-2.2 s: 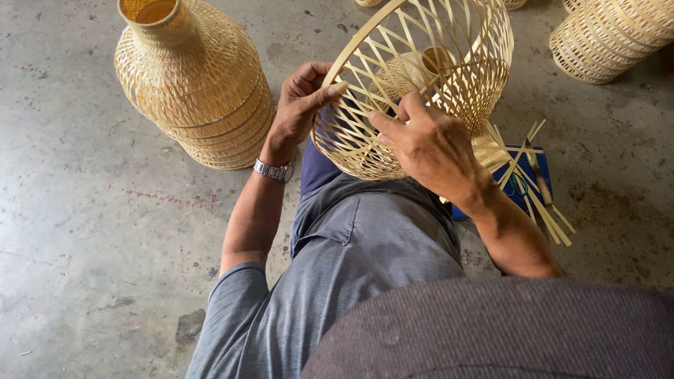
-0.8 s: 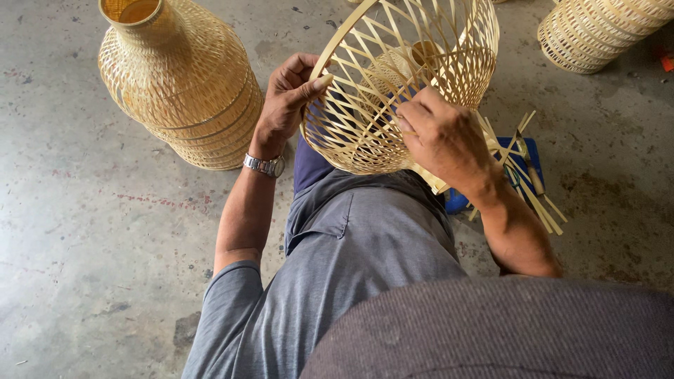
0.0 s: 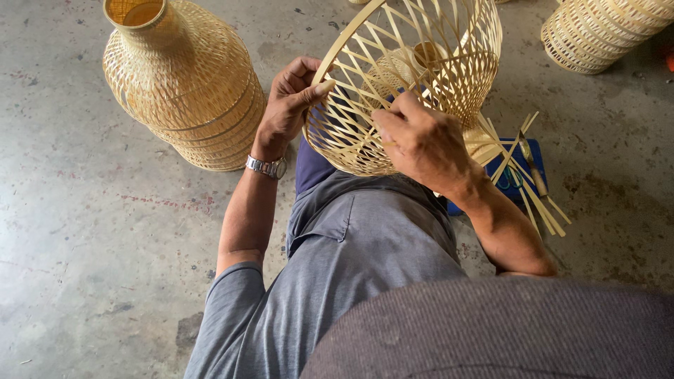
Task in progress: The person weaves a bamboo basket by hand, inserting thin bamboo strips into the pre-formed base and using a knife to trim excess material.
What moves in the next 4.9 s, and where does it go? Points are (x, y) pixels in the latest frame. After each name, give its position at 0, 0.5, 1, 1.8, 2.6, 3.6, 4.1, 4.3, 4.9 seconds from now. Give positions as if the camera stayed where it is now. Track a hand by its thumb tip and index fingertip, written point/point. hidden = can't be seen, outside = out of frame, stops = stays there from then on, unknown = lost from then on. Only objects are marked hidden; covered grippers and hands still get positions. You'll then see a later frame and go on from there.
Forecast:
open-weave bamboo basket with narrow neck: (405, 82) (401, 81) (405, 79) (401, 82) (399, 89) (398, 87) (391, 84) (384, 74) (382, 60)
left hand: (327, 85)/(329, 70) (322, 71)/(329, 55) (317, 68)/(335, 62) (317, 69)/(331, 75) (381, 17)/(386, 21) (374, 38)/(382, 26) (354, 40)/(359, 32) (322, 31)/(333, 25) (271, 27)/(286, 25)
right hand: (386, 125)/(378, 113) (386, 126)/(388, 115) (367, 101)/(365, 97) (364, 101)/(368, 99) (406, 69)/(407, 70) (404, 77)/(405, 80) (396, 75)/(401, 75) (415, 87)/(426, 85) (440, 112)/(456, 101)

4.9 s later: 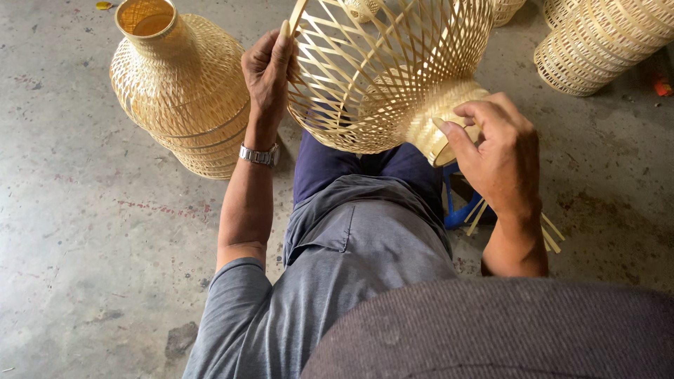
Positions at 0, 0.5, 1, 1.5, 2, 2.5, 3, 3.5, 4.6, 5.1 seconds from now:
open-weave bamboo basket with narrow neck: (390, 72) (396, 76) (397, 90) (400, 98) (412, 97) (413, 92) (398, 94) (394, 97) stops
left hand: (283, 37)/(297, 35) (287, 44)/(301, 43) (297, 51)/(309, 52) (313, 76)/(323, 65) (311, 98)/(316, 69) (315, 100)/(319, 64) (320, 98)/(324, 65) (314, 101)/(316, 68) (317, 107)/(320, 75) (308, 95)/(318, 75)
right hand: (444, 123)/(461, 113) (440, 139)/(478, 101) (432, 142)/(455, 107) (450, 135)/(469, 109) (464, 144)/(493, 116) (491, 138)/(511, 113) (378, 140)/(388, 111) (370, 134)/(379, 111) (365, 136)/(366, 111) (362, 139)/(363, 121)

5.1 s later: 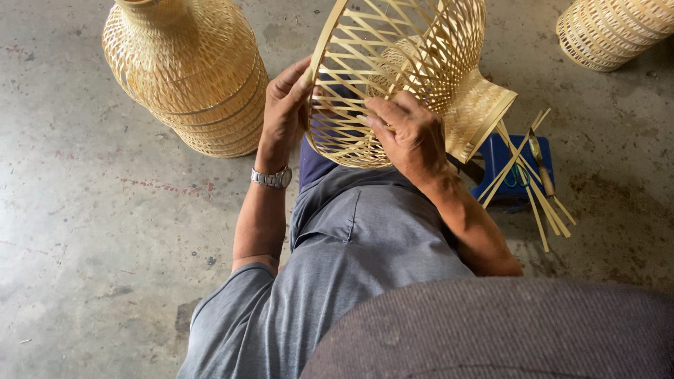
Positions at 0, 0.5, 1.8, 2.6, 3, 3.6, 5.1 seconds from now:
left hand: (308, 75)/(319, 53) (303, 70)/(309, 51) (317, 89)/(320, 60) (319, 88)/(323, 58) (310, 86)/(315, 55) (308, 88)/(312, 59) (309, 91)/(313, 63)
right hand: (366, 122)/(367, 103) (388, 113)/(392, 100) (363, 127)/(367, 96) (359, 130)/(365, 102) (379, 131)/(387, 112) (366, 140)/(369, 111) (386, 115)/(390, 103)

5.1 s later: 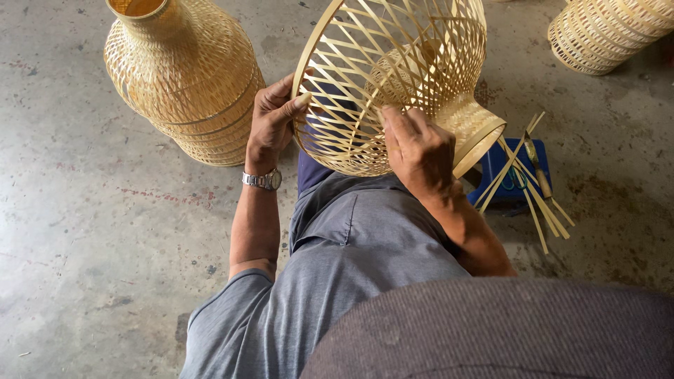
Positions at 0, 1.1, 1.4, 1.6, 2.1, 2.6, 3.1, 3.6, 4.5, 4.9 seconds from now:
open-weave bamboo basket with narrow neck: (395, 84) (396, 85) (393, 87) (394, 85) (393, 86) (394, 85) (395, 85) (397, 86) (416, 89) (420, 87)
left hand: (305, 98)/(308, 70) (305, 81)/(299, 54) (299, 81)/(303, 66) (296, 84)/(301, 67) (294, 86)/(300, 67) (292, 86)/(299, 69) (292, 89)/(301, 72) (303, 87)/(308, 68) (335, 93)/(346, 85) (344, 97)/(356, 89)
right hand: (380, 120)/(384, 108) (357, 132)/(358, 115) (355, 144)/(356, 118) (367, 135)/(370, 117) (361, 140)/(365, 115) (360, 146)/(365, 111) (356, 153)/(358, 115) (367, 146)/(372, 111) (365, 126)/(364, 111) (360, 114)/(373, 112)

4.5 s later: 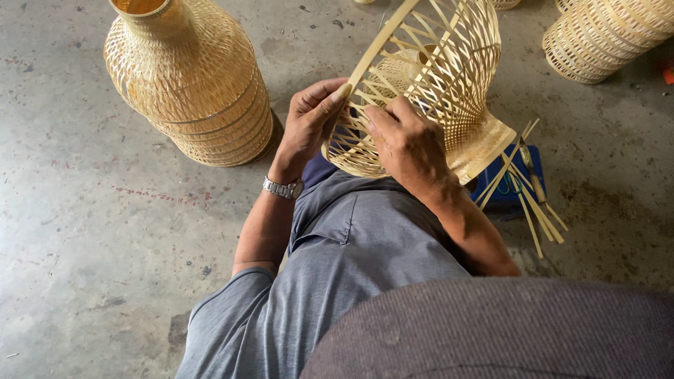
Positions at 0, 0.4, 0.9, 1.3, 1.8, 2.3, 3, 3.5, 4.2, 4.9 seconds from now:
left hand: (339, 94)/(350, 86) (348, 97)/(360, 90) (348, 97)/(358, 87) (356, 120)/(359, 87) (362, 111)/(364, 98) (370, 112)/(369, 98) (377, 109)/(375, 98) (378, 105)/(369, 108) (375, 104)/(370, 108) (362, 97)/(359, 103)
right hand: (368, 126)/(368, 111) (363, 115)/(376, 113) (369, 119)/(383, 118) (398, 100)/(403, 103) (413, 119)/(415, 110) (411, 117)/(414, 107) (415, 112)/(414, 108) (419, 113)/(419, 109) (427, 104)/(420, 101) (418, 110)/(414, 102)

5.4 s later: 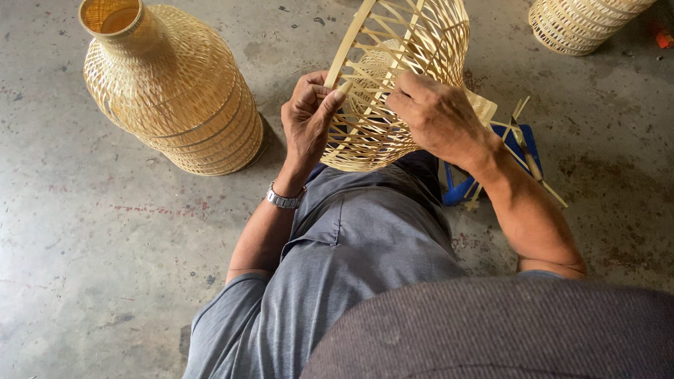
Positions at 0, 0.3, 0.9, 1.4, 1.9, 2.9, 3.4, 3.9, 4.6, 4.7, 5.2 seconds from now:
left hand: (341, 95)/(338, 99) (358, 111)/(352, 96) (359, 98)/(353, 95) (365, 103)/(355, 95) (364, 106)/(351, 98) (355, 101)/(346, 106) (364, 105)/(354, 105) (364, 105)/(355, 107) (362, 103)/(353, 108) (368, 104)/(355, 104) (350, 99)/(341, 109)
right hand: (404, 97)/(397, 103) (409, 94)/(406, 104) (409, 93)/(411, 102) (410, 98)/(406, 99) (405, 100)/(407, 102) (393, 113)/(390, 101) (396, 99)/(395, 103) (391, 99)/(399, 109) (386, 110)/(398, 101) (387, 106)/(401, 104) (402, 112)/(403, 102)

